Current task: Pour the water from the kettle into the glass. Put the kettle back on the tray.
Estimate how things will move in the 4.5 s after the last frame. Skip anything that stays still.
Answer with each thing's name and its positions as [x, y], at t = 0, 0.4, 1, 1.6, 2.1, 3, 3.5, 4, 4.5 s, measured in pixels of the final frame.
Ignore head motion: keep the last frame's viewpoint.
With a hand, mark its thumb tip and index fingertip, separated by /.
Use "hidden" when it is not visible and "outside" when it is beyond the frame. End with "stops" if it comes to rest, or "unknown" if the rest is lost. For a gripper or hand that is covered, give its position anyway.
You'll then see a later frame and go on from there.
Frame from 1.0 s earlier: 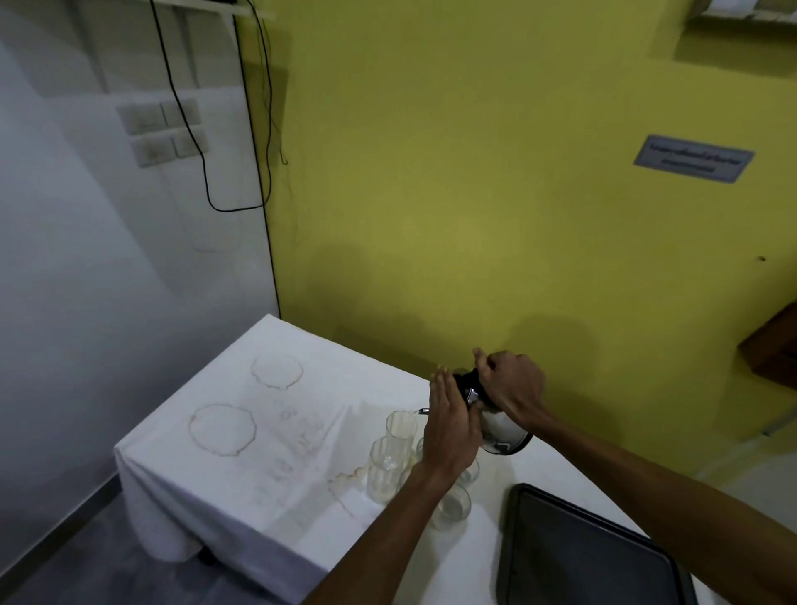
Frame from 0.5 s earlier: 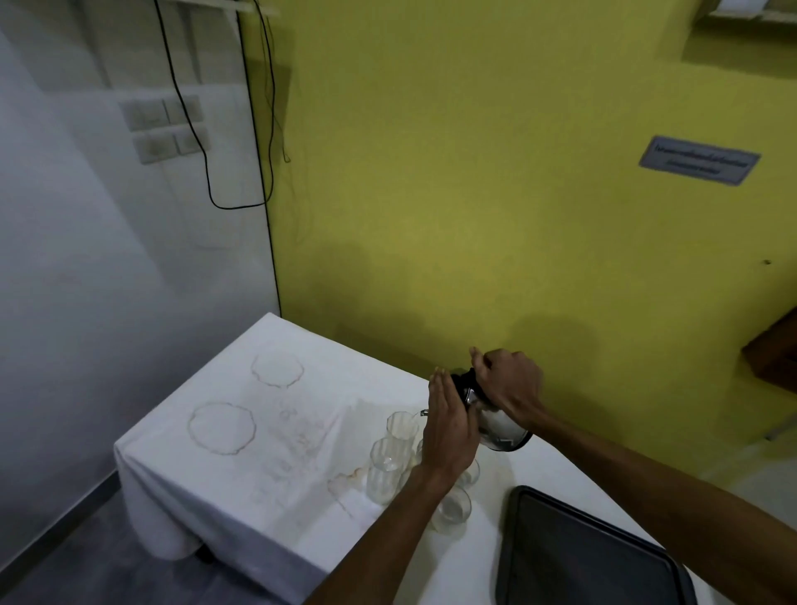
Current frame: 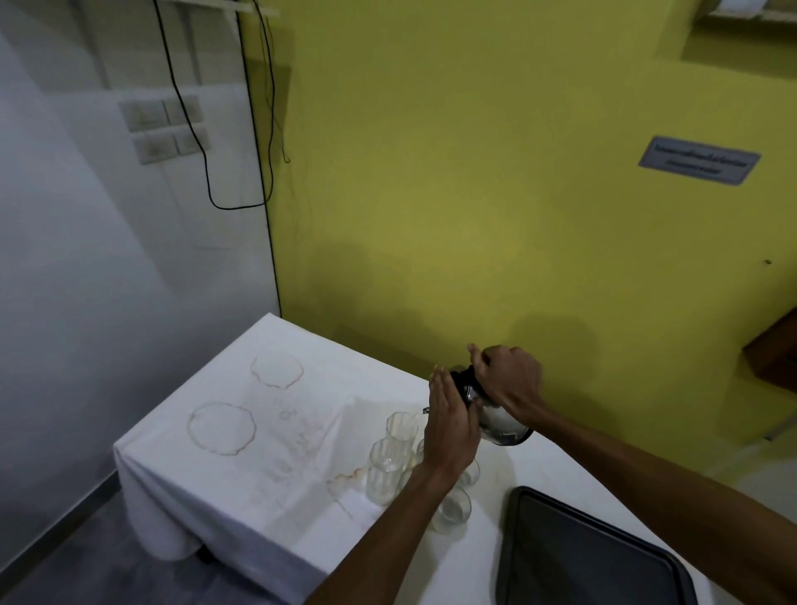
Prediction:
steel kettle with black handle: [487, 407] [488, 403] [488, 397] [482, 396] [481, 394] [475, 394] [476, 424] [491, 465] [607, 535]
left hand: [477, 395]/[441, 369] [479, 392]/[444, 366] [480, 389]/[445, 364] [475, 389]/[440, 364] [473, 391]/[437, 364] [467, 394]/[431, 366] [473, 400]/[436, 370] [531, 439]/[511, 402] [633, 532]/[630, 502]
right hand: [473, 347]/[496, 380] [476, 343]/[498, 375] [475, 338]/[500, 370] [468, 341]/[494, 371] [464, 337]/[492, 365] [457, 339]/[485, 368] [474, 355]/[487, 388] [530, 445]/[529, 465] [623, 561]/[630, 573]

